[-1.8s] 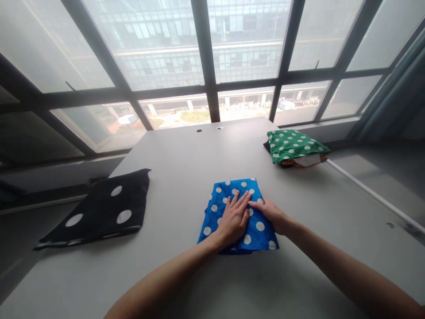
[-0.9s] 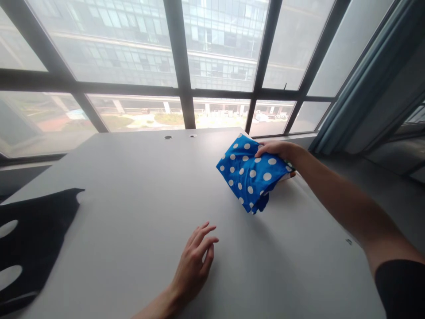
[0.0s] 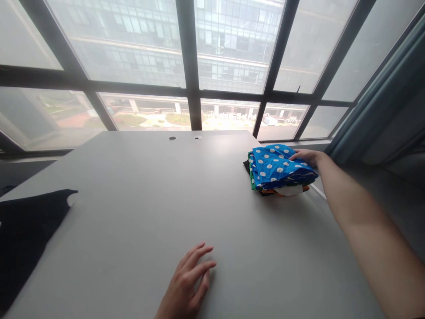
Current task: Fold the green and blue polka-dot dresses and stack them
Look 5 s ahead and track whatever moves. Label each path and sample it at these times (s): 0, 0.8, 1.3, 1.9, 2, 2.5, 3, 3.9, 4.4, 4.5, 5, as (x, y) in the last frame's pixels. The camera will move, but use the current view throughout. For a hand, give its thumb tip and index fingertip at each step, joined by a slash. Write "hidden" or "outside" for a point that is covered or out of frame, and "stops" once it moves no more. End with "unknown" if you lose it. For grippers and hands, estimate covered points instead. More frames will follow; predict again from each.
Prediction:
black polka-dot dress: (27, 239) (27, 239) (27, 239) (27, 239) (27, 239) (27, 239) (12, 249) (143, 214) (182, 217) (182, 216) (189, 226)
left hand: (205, 272)/(217, 268) (203, 266)/(215, 260) (185, 235)/(186, 215) (187, 235)/(187, 215) (187, 235)/(187, 215) (184, 235)/(185, 219) (67, 227)/(74, 214) (130, 236)/(122, 221) (117, 231)/(124, 219) (121, 230)/(117, 216) (137, 250)/(146, 227)
right hand: (291, 151)/(292, 152) (240, 166)/(241, 157) (188, 226)/(193, 207) (188, 231)/(190, 212) (189, 231)/(190, 212) (188, 231)/(190, 213) (192, 229)/(192, 214) (193, 226)/(194, 211) (198, 210)/(196, 211) (194, 211)/(195, 206) (193, 214)/(200, 195)

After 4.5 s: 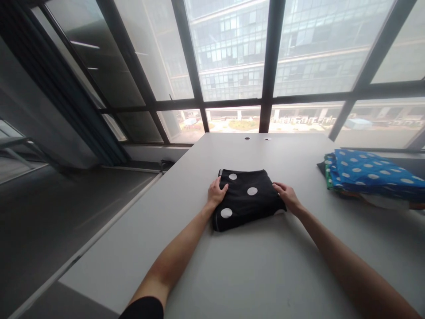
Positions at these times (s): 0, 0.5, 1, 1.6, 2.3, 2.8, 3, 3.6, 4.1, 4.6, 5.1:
black polka-dot dress: (247, 198) (252, 207) (254, 199) (265, 186) (246, 208) (247, 208) (256, 206) (254, 191) (255, 190) (255, 208) (258, 226)
left hand: (227, 185)/(224, 177) (237, 197)/(240, 187) (266, 222)/(264, 201) (241, 192)/(242, 183) (213, 203)/(201, 191) (243, 228)/(244, 207) (238, 217)/(239, 197) (231, 170)/(229, 166) (228, 169)/(229, 168) (211, 241)/(211, 244) (245, 207)/(242, 196)
right hand: (273, 185)/(270, 185) (272, 188)/(274, 179) (279, 187)/(289, 178) (288, 180)/(297, 167) (238, 233)/(226, 237) (258, 203)/(256, 194) (261, 205)/(263, 195) (284, 171)/(286, 168) (286, 169)/(285, 170) (315, 243)/(312, 247) (276, 214)/(275, 198)

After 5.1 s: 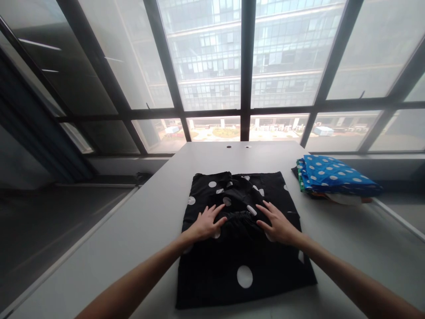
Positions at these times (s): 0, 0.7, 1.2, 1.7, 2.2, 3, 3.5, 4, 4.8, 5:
black polka-dot dress: (242, 235) (238, 172) (238, 174) (239, 180) (239, 188) (240, 203) (238, 214) (237, 234) (223, 229) (225, 233)
left hand: (226, 217)/(224, 205) (226, 172)/(227, 168) (224, 177)/(220, 171) (233, 172)/(231, 172) (248, 247)/(251, 248) (239, 220)/(239, 215) (169, 226)/(165, 232) (216, 212)/(217, 209) (154, 204)/(153, 207) (155, 211)/(153, 214)
right hand: (257, 221)/(256, 205) (249, 173)/(249, 170) (246, 188)/(244, 188) (244, 215)/(242, 217) unknown

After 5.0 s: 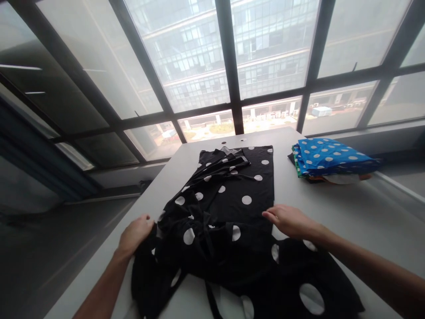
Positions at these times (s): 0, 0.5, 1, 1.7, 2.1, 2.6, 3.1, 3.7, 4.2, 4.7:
black polka-dot dress: (226, 230) (228, 218) (235, 214) (236, 222) (239, 211) (237, 216) (234, 211) (228, 198) (235, 201) (231, 208)
left hand: (156, 219)/(154, 221) (220, 182)/(221, 177) unknown
right hand: (261, 214)/(268, 223) (238, 181)/(242, 173) (262, 169)/(263, 163) (252, 202)/(252, 206) (256, 203)/(253, 192) (254, 206)/(253, 193) (253, 202)/(249, 189) (236, 182)/(236, 173) (268, 196)/(264, 184) (284, 252)/(273, 239)

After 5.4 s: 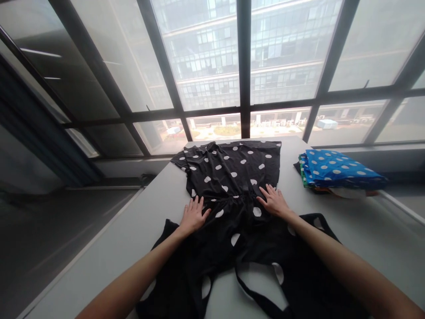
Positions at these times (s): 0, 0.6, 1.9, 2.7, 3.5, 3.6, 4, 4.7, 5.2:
black polka-dot dress: (236, 208) (242, 209) (239, 214) (239, 214) (235, 218) (233, 220) (243, 219) (252, 215) (273, 207)
left hand: (209, 209)/(202, 198) (233, 238)/(236, 220) (202, 226)/(205, 216) (180, 237)/(178, 221) (146, 276)/(137, 284) (147, 269)/(141, 277) (210, 271)/(211, 259) (223, 212)/(228, 210) (306, 191)/(302, 187)
right hand: (258, 198)/(261, 188) (262, 229)/(260, 213) (266, 229)/(264, 213) (264, 232)/(261, 216) (245, 239)/(240, 232) (231, 247)/(228, 245) (198, 265)/(200, 247) (255, 261)/(244, 247) (354, 245)/(353, 237)

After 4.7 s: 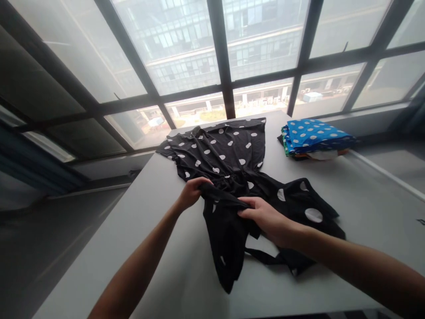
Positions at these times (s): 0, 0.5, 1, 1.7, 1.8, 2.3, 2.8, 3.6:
black polka-dot dress: (236, 184) (256, 176) (253, 176) (252, 176) (253, 177) (255, 174) (254, 176) (252, 181)
left hand: (210, 187)/(214, 185) (284, 157)/(281, 155) (291, 246)/(296, 234) (304, 267)/(306, 268) (304, 267)/(305, 268) (305, 266)/(308, 269) (305, 277)/(311, 276) (270, 209)/(273, 193)
right hand: (238, 218)/(228, 210) (318, 192)/(318, 187) (318, 196)/(315, 198) (320, 195)/(316, 190) (308, 187)/(308, 184) (322, 177)/(321, 170) (323, 188)/(319, 184) (283, 218)/(274, 201)

